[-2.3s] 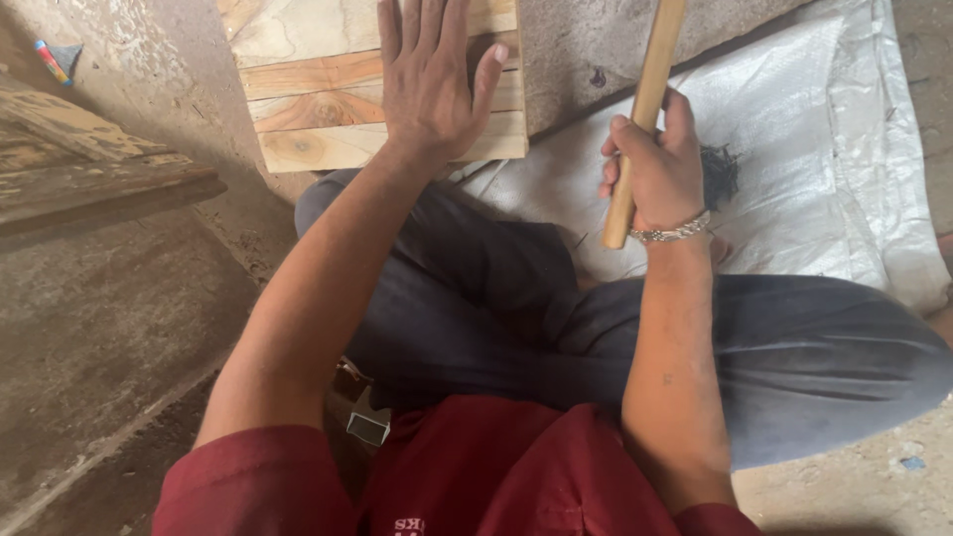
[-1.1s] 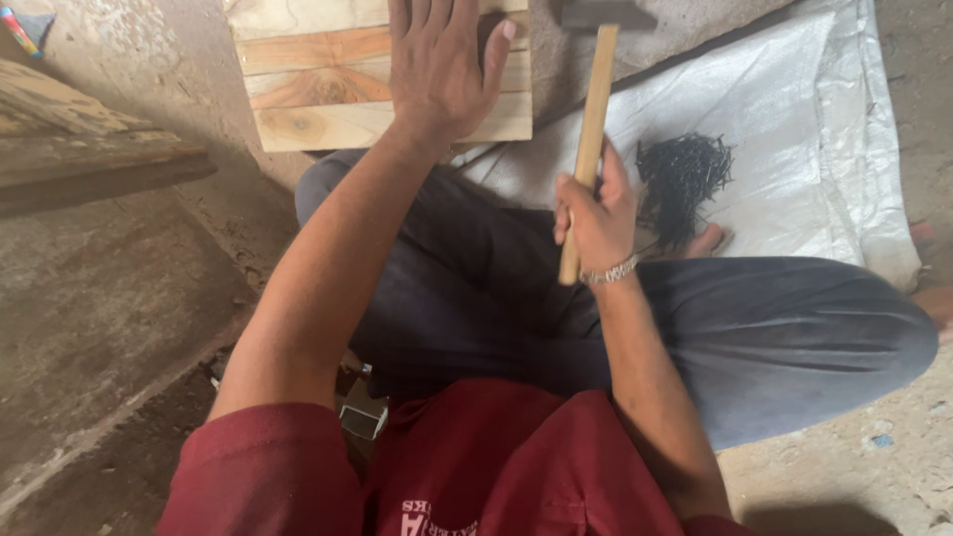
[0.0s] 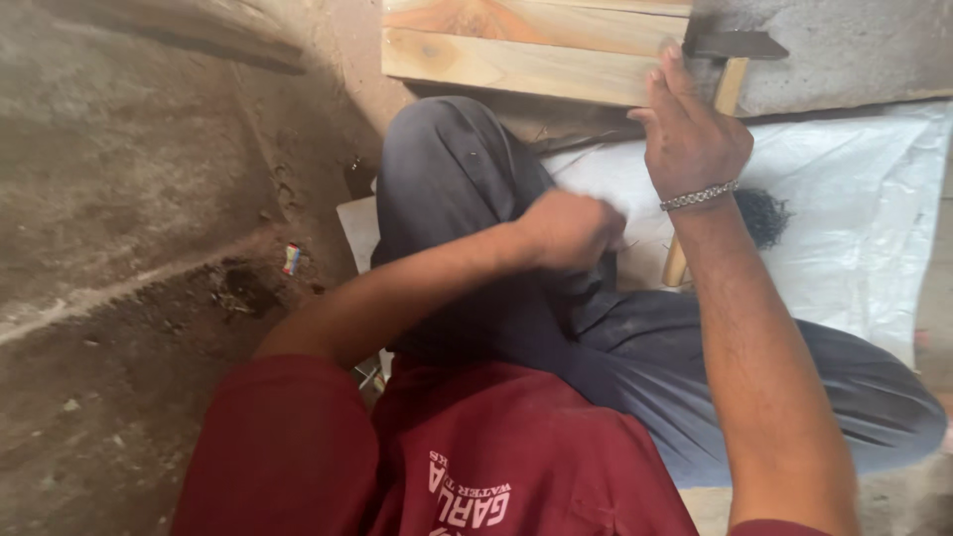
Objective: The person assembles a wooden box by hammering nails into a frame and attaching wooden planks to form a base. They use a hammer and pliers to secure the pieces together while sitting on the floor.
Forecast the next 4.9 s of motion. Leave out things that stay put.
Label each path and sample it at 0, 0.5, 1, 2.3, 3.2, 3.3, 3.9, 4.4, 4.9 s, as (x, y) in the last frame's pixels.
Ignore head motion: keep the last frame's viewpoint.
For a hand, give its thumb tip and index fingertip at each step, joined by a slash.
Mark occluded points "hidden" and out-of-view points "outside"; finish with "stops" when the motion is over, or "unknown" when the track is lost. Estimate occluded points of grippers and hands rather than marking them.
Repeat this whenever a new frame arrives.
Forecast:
wooden-handled hammer: (721, 119) (721, 119) (721, 119) (721, 119) (764, 126) (749, 151) (758, 132) (772, 124) (772, 126)
left hand: (601, 229)/(614, 225) (648, 254)/(653, 247) (675, 255)/(692, 238) (622, 77)/(634, 61) (665, 27)/(688, 12) (665, 26)/(688, 12) (662, 44)/(690, 21) (655, 45)/outside (648, 41)/outside
right hand: (637, 110)/(659, 81) (647, 86)/(658, 67) (644, 84)/(654, 62) (655, 79)/(662, 51) (711, 131)/(752, 111) (716, 168)/(766, 151) (698, 231)/(766, 180) (706, 236)/(764, 186) (700, 233)/(754, 190)

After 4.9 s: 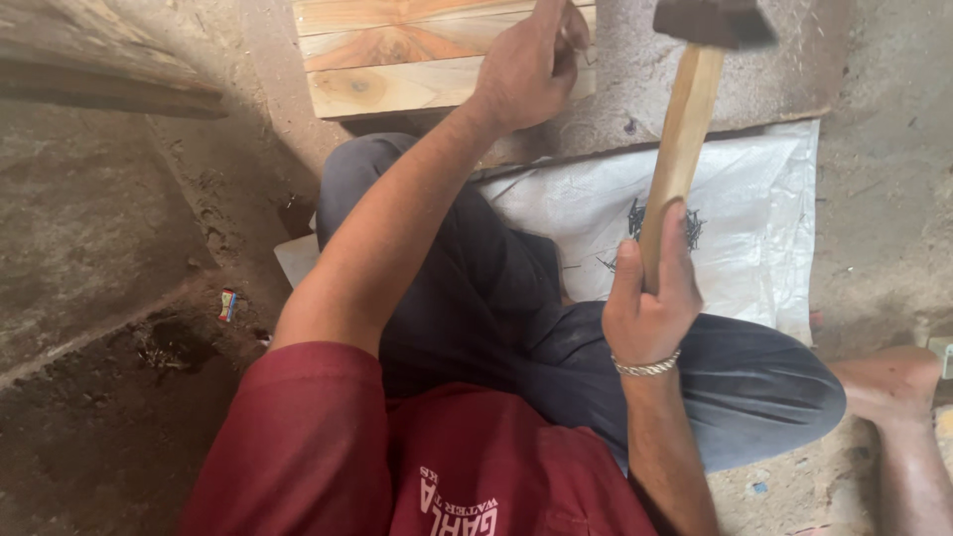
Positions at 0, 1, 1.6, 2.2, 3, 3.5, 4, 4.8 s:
wooden-handled hammer: (679, 149) (817, 267) (668, 178) (890, 443) (656, 185) (671, 170) (705, 157) (698, 154)
left hand: (566, 63)/(573, 17) (566, 47)/(560, 10) (566, 101)/(554, 22) (573, 112)/outside unknown
right hand: (625, 243)/(668, 203) (645, 274)/(724, 247) (616, 263)/(662, 229) (769, 317)/(804, 274) (631, 231)/(668, 195) (651, 216)/(681, 183) (675, 210)/(702, 182) (641, 219)/(692, 196)

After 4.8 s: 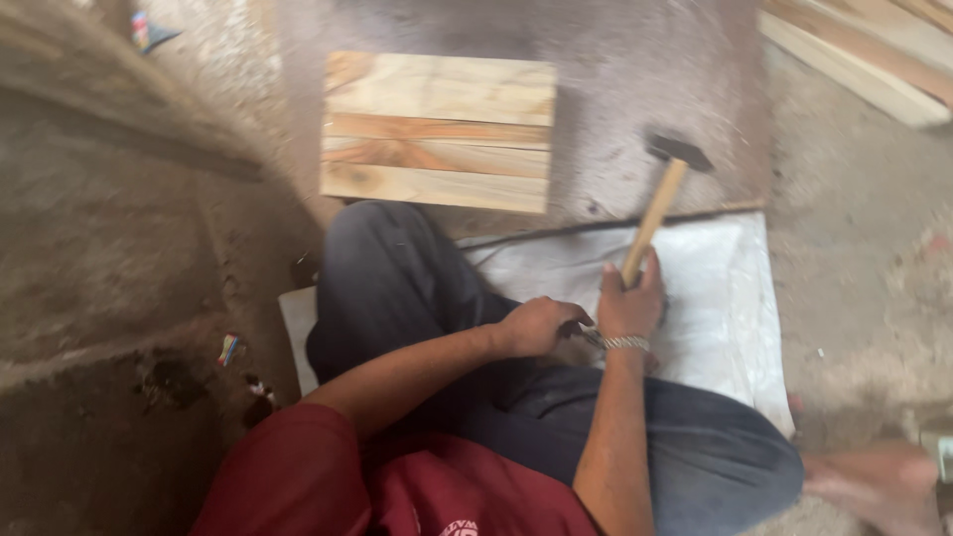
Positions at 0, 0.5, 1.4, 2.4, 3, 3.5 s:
wooden-handled hammer: (655, 216) (658, 206) (651, 202) (609, 105) (769, 275) (626, 163)
left hand: (570, 333)/(590, 324) (518, 136)/(522, 126) (548, 77)/(554, 70) (541, 90)/(531, 16) (534, 91)/(527, 19) (528, 89)/(526, 35)
right hand: (610, 269)/(654, 251) (573, 112)/(576, 112) (615, 236)/(641, 235) (584, 187)/(623, 144) (670, 220)/(724, 172) (582, 239)/(629, 201)

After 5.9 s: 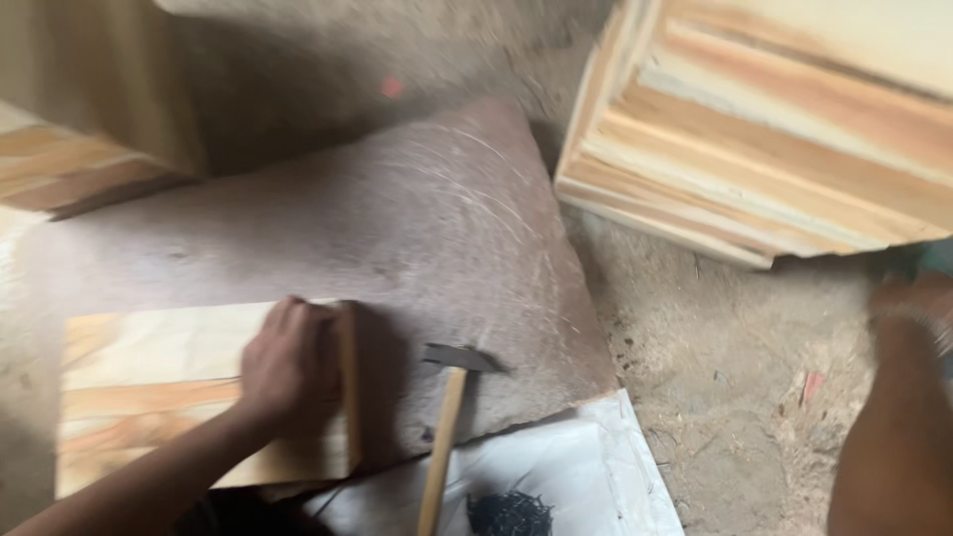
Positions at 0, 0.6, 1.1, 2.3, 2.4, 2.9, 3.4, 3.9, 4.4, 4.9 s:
green-handled pliers: hidden (542, 512) (341, 407) (357, 381) (343, 382) (388, 378) (360, 367) (391, 344) (334, 358) (320, 359)
wooden plank box: (205, 396) (184, 431) (184, 431) (184, 431) (184, 431) (222, 418) (204, 429) (205, 432) (212, 422) (218, 412)
left hand: (327, 330)/(322, 312) outside/(407, 499) (334, 418)/(361, 394) (340, 382)/(375, 389) (330, 379)/(353, 378) (300, 356)/(293, 315) (285, 359)/(268, 324) (291, 361)/(269, 322) (293, 359)/(284, 318) (299, 352)/(292, 310)

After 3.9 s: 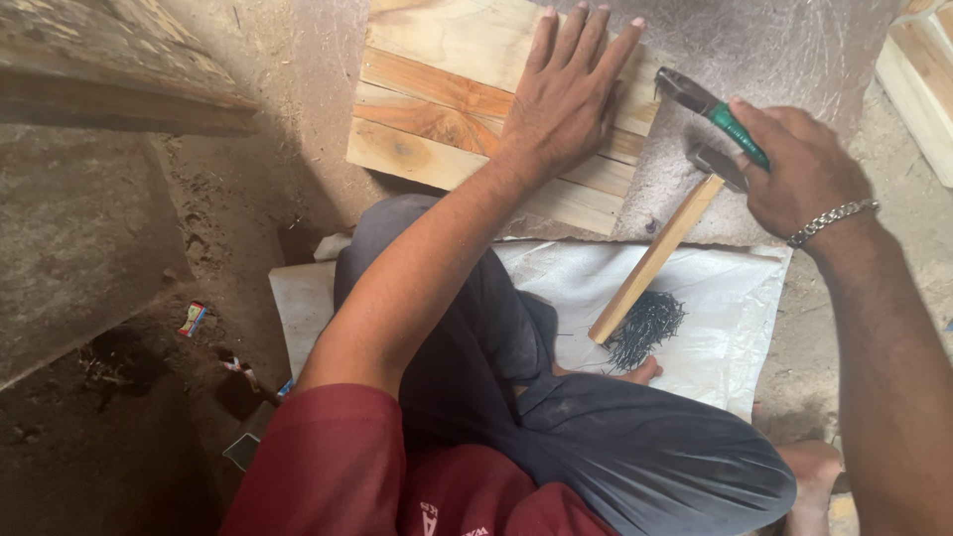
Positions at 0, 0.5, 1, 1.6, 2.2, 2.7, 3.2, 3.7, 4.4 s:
green-handled pliers: (733, 127) (736, 104) (744, 95) (703, 83) (712, 185) (727, 192) (698, 153) (684, 143) (789, 277)
wooden plank box: (503, 107) (505, 100) (506, 94) (506, 85) (527, 104) (527, 118) (525, 116) stops
left hand: (617, 82)/(630, 20) (611, 82)/(635, 25) (609, 77)/(640, 22) (609, 81)/(639, 28) (622, 101)/(652, 53) (625, 103)/(638, 49) (614, 105)/(632, 50) (628, 99)/(630, 49) (611, 109)/(624, 58)
right hand: (739, 159)/(736, 109) (747, 167)/(760, 92) (712, 136)/(731, 96) (757, 239)/(770, 180) (714, 229)/(716, 198) (704, 229)/(722, 172) (708, 184)/(711, 141) (695, 157)/(709, 144) (757, 293)/(759, 254)

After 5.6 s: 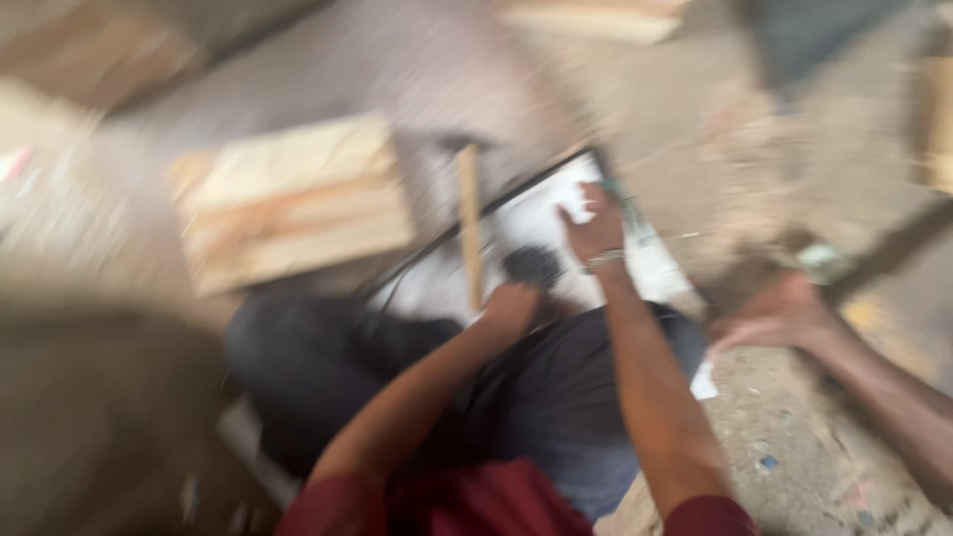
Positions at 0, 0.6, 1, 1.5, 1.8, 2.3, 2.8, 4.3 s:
wooden-handled hammer: (471, 220) (471, 220) (471, 220) (479, 179) (478, 181) (437, 157) (446, 133) (519, 179)
left hand: (543, 310)/(540, 306) (377, 144)/(384, 128) (375, 109)/(377, 96) (374, 109)/(381, 94) (379, 117)/(384, 103) (389, 125)/(345, 69) (385, 131)/(338, 71) (505, 262)/(502, 252)
right hand: (557, 204)/(581, 178) (443, 192)/(446, 176) (397, 157)/(398, 127) (460, 206)/(487, 182) (470, 219)/(474, 200) (449, 214)/(457, 166) (463, 189)/(467, 139) (507, 216)/(528, 180)

